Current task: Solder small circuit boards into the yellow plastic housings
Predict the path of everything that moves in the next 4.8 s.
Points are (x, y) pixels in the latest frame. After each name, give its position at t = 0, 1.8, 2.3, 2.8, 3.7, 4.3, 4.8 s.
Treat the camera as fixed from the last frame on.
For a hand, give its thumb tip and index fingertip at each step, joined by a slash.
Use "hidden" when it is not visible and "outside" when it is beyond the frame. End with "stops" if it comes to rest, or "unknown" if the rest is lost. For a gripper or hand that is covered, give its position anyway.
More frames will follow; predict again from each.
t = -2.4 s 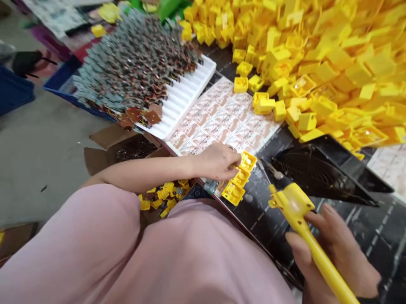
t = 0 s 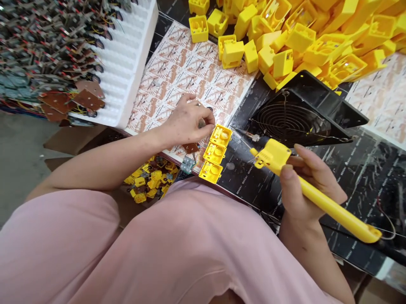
yellow soldering gun: (293, 177) (285, 179) (283, 171) (280, 159) (241, 124) (274, 156) (281, 192)
wired green and brown circuit boards: (202, 123) (202, 131) (201, 131) (204, 126) (211, 129) (206, 133) (209, 131)
left hand: (210, 126)/(210, 128) (198, 127)/(196, 123) (197, 124)/(203, 119) (196, 123)/(198, 122) (212, 127)/(215, 129) (208, 137)/(206, 140) (209, 136)/(206, 138)
right hand: (282, 165)/(295, 146) (266, 169)/(288, 150) unknown

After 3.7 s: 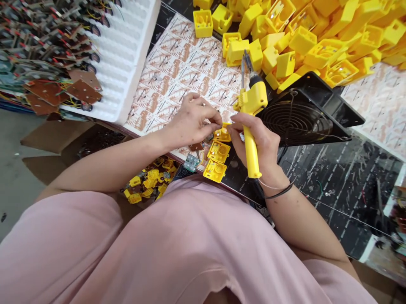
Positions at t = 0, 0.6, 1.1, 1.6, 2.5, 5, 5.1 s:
yellow soldering gun: (249, 122) (284, 153) (289, 188) (274, 184) hidden hidden (251, 130)
left hand: (218, 125)/(219, 127) (212, 135)/(209, 137) (213, 134)/(210, 135) (213, 134)/(208, 135) (229, 145)/(230, 138) (191, 136)/(190, 118) (187, 138)/(188, 122)
right hand: (230, 129)/(229, 119) (252, 165)/(262, 139) (264, 183)/(282, 169) (255, 182)/(260, 179) unknown

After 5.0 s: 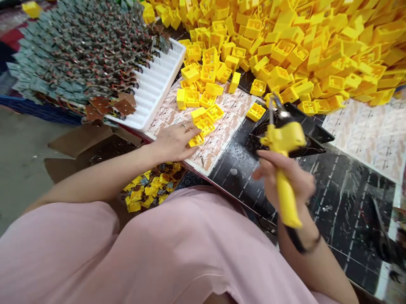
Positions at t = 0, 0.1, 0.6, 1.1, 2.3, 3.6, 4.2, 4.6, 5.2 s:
yellow soldering gun: hidden (245, 140) (235, 134) (236, 143) (239, 157) (256, 162) stops
yellow plastic housing: (206, 126) (206, 126) (223, 134) (226, 151) (232, 164) (237, 163) stops
yellow plastic housing: (196, 141) (195, 145) (185, 142) (223, 159) stops
yellow plastic housing: (199, 115) (199, 115) (199, 115) (199, 113) (205, 152) (202, 153) stops
bunch of wired circuit boards: hidden hidden hidden hidden hidden (157, 29) outside (173, 101) (176, 119)
left hand: (197, 146)/(197, 132) (193, 147)/(195, 135) (181, 153)/(193, 136) (199, 120)/(200, 103) (209, 161)/(216, 146) (181, 44)/(163, 38) outside (186, 84)/(189, 80) (153, 17)/(157, 15)

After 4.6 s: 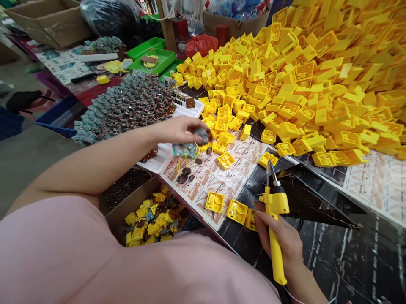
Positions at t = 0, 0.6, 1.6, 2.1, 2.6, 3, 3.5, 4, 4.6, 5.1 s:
yellow soldering gun: (274, 221) (273, 220) (275, 221) (277, 222) (274, 219) (273, 220) (272, 222) (273, 225) (298, 245) (317, 273)
yellow plastic housing: (252, 220) (252, 218) (252, 221) (256, 227) (254, 223) (252, 221) (251, 222) (252, 222) (259, 222) (259, 222)
bunch of wired circuit boards: (192, 148) (192, 162) stops
wired green and brown circuit boards: hidden hidden hidden hidden hidden (189, 87) (202, 142) (209, 147) stops
wired green and brown circuit boards: hidden hidden hidden hidden hidden hidden hidden (173, 82) (245, 229) (252, 251)
left hand: (205, 141)/(207, 132) (184, 88)/(187, 86) unknown
right hand: (258, 215)/(255, 214) (258, 215)/(255, 214) (262, 219)/(255, 214) (264, 220)/(257, 213) (263, 216)/(254, 213) (261, 216)/(255, 213) (258, 217)/(253, 215) (257, 217)/(254, 216) (251, 251)/(269, 246) (260, 254)/(271, 274)

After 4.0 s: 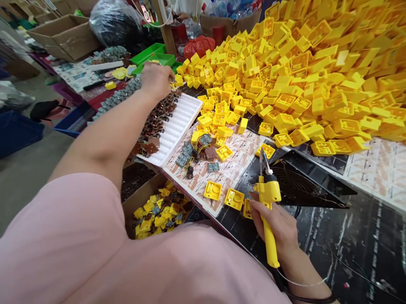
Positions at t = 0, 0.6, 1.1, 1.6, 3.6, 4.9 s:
yellow soldering gun: (268, 209) (281, 218) (299, 242) (328, 299) outside outside
wired green and brown circuit boards: (171, 82) (235, 209) (244, 229) (258, 255) (250, 251) (248, 249)
left hand: (176, 75)/(174, 78) (255, 221)/(251, 202) (234, 235)/(246, 221) (255, 255)/(260, 228) (253, 236)/(252, 237) (252, 234)/(250, 233)
right hand: (253, 204)/(249, 202) (242, 229)/(254, 218) (252, 233)/(256, 244) (262, 261)/(274, 288) outside outside

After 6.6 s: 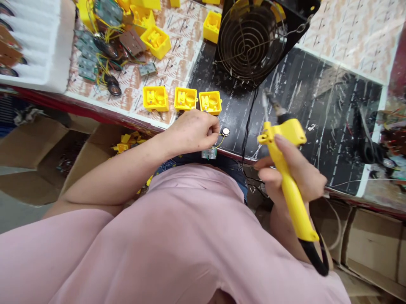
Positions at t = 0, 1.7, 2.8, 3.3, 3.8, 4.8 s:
yellow soldering gun: (284, 165) (176, 77) (251, 119) (225, 128) (241, 118) (227, 139)
yellow plastic housing: (185, 99) (177, 102) (187, 89) stops
yellow plastic housing: (155, 98) (155, 98) (181, 110) stops
wired green and brown circuit boards: (211, 149) (110, 90) hidden hidden hidden hidden
left hand: (210, 133)/(214, 137) (110, 90)/(117, 91) (166, 98)/(168, 107) (167, 99)/(170, 106) (166, 96)/(169, 106) (168, 107)/(170, 115)
right hand: (257, 165)/(264, 140) (161, 114)/(159, 96) (236, 122)/(247, 77) (206, 129)/(213, 124) (223, 121)/(224, 102) (212, 141)/(215, 138)

